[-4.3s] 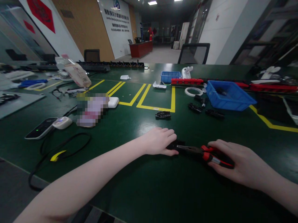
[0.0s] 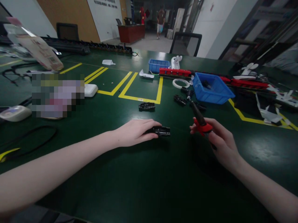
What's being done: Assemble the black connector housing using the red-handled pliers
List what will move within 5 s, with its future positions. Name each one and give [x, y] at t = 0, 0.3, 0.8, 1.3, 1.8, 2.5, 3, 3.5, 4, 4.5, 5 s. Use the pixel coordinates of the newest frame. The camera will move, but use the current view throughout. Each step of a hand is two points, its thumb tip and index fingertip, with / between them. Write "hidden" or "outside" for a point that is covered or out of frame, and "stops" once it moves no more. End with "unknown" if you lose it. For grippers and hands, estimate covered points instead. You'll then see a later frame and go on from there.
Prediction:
red-handled needle-nose pliers: [202, 125] [188, 113] [178, 111] [178, 115] [176, 118] [175, 119] [175, 119] [176, 119] [175, 120] [176, 119] [176, 118]
black connector housing: [159, 131] [157, 126] [159, 121] [158, 126] stops
left hand: [157, 135]/[161, 127] [157, 130]/[154, 127] [163, 126]/[158, 121] [162, 132]/[155, 123] [162, 132]/[155, 122] [162, 131]/[155, 122] [161, 133]/[155, 122] [162, 132]/[155, 123] [162, 133]/[155, 123] [163, 132]/[155, 122] [163, 131]/[155, 123]
right hand: [205, 131]/[196, 120] [183, 124]/[184, 110] [180, 115]/[173, 106] [178, 118]/[175, 112] [175, 119]/[175, 115] [175, 117]/[175, 118] [176, 117]/[175, 119] [177, 117]/[176, 118] [175, 119]/[175, 119] [176, 118]/[175, 118] [177, 117]/[175, 115]

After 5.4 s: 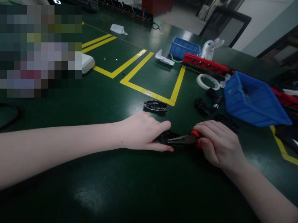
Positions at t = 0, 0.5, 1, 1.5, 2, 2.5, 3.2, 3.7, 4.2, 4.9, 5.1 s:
red-handled needle-nose pliers: [195, 138] [196, 137] [197, 137] [195, 139] [194, 138] [196, 139] [196, 138] [201, 132] [203, 133] [202, 139] [202, 139]
black connector housing: [166, 138] [166, 136] [166, 136] [167, 139] [168, 139] [168, 139] [167, 139] [163, 143] [159, 139] [155, 138] [156, 140]
left hand: [171, 151]/[162, 133] [169, 146]/[164, 131] [171, 148]/[162, 131] [172, 151]/[162, 132] [172, 154]/[162, 132] [172, 154]/[162, 133] [172, 153]/[161, 133] [165, 154]/[166, 134] [154, 144]/[166, 134] [153, 140]/[173, 126] [159, 165]/[173, 118]
right hand: [198, 137]/[193, 133] [202, 134]/[194, 133] [202, 134]/[194, 134] [199, 136]/[193, 133] [198, 138]/[192, 132] [201, 138]/[194, 132] [201, 135]/[195, 134] [203, 131]/[199, 125] [199, 132]/[208, 126] [200, 150]/[211, 128] [202, 150]/[214, 126]

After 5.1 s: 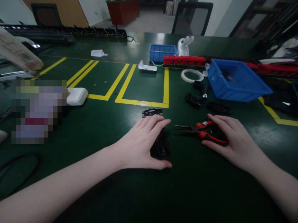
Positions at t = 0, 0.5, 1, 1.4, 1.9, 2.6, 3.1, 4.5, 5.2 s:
red-handled needle-nose pliers: [202, 130] [204, 137] [198, 144] [197, 147] [198, 152] [196, 151] [198, 155] [198, 148] [198, 153]
black connector housing: [161, 144] [165, 142] [164, 143] [165, 143] [165, 148] [166, 150] [166, 154] [167, 150] [166, 153]
left hand: [170, 165]/[170, 121] [168, 158]/[173, 128] [168, 159]/[174, 130] [169, 161]/[177, 126] [170, 169]/[171, 137] [171, 171]/[170, 141] [172, 179]/[166, 146] [172, 169]/[171, 138] [174, 177]/[168, 143]
right hand: [204, 140]/[207, 116] [207, 146]/[213, 127] [203, 152]/[206, 133] [201, 155]/[204, 137] [202, 158]/[204, 140] [200, 160]/[201, 141] [202, 162]/[203, 141] [202, 158]/[202, 140] [203, 159]/[203, 142]

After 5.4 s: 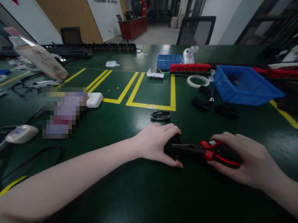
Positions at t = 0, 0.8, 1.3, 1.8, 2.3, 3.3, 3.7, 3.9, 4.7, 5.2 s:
red-handled needle-nose pliers: [206, 150] [207, 146] [207, 143] [207, 148] [210, 147] [207, 148] [212, 147] [212, 149] [212, 150] [215, 149]
black connector housing: [174, 147] [172, 138] [174, 137] [173, 140] [173, 142] stops
left hand: [183, 170]/[179, 137] [180, 151]/[175, 135] [178, 145]/[186, 129] [181, 153]/[173, 138] [181, 152]/[170, 141] [181, 154]/[169, 140] [181, 158]/[169, 139] [181, 160]/[167, 140] [182, 158]/[166, 140] [181, 155]/[166, 140]
right hand: [210, 158]/[211, 141] [212, 155]/[213, 139] [212, 152]/[213, 137] [212, 156]/[213, 138] [215, 156]/[215, 139] [212, 157]/[212, 141] [217, 155]/[215, 139] [216, 156]/[214, 140] [217, 158]/[214, 139] [220, 158]/[217, 140]

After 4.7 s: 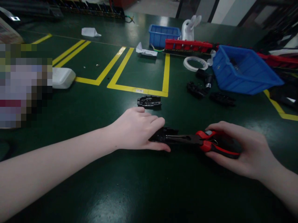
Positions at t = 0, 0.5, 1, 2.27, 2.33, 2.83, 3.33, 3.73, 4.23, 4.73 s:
red-handled needle-nose pliers: [203, 141] [206, 140] [203, 142] [204, 138] [204, 138] [201, 138] [195, 134] [202, 136] [203, 138] [200, 135]
black connector housing: [163, 136] [162, 134] [162, 137] [157, 135] [157, 134] [160, 136] [156, 134] [156, 136] [159, 133] [155, 133]
left hand: [170, 150]/[154, 130] [170, 147]/[154, 130] [168, 148]/[158, 129] [165, 143]/[166, 133] [164, 140]/[165, 134] [164, 136]/[164, 136] [159, 135]/[162, 132] [165, 147]/[171, 123] [162, 141]/[164, 127] [161, 140]/[161, 127]
right hand: [208, 149]/[207, 130] [211, 149]/[211, 130] [207, 150]/[208, 131] [206, 147]/[208, 130] [206, 147]/[209, 130] [201, 148]/[207, 128] [203, 150]/[204, 125] [204, 149]/[209, 128] [204, 149]/[205, 133] [201, 151]/[204, 134]

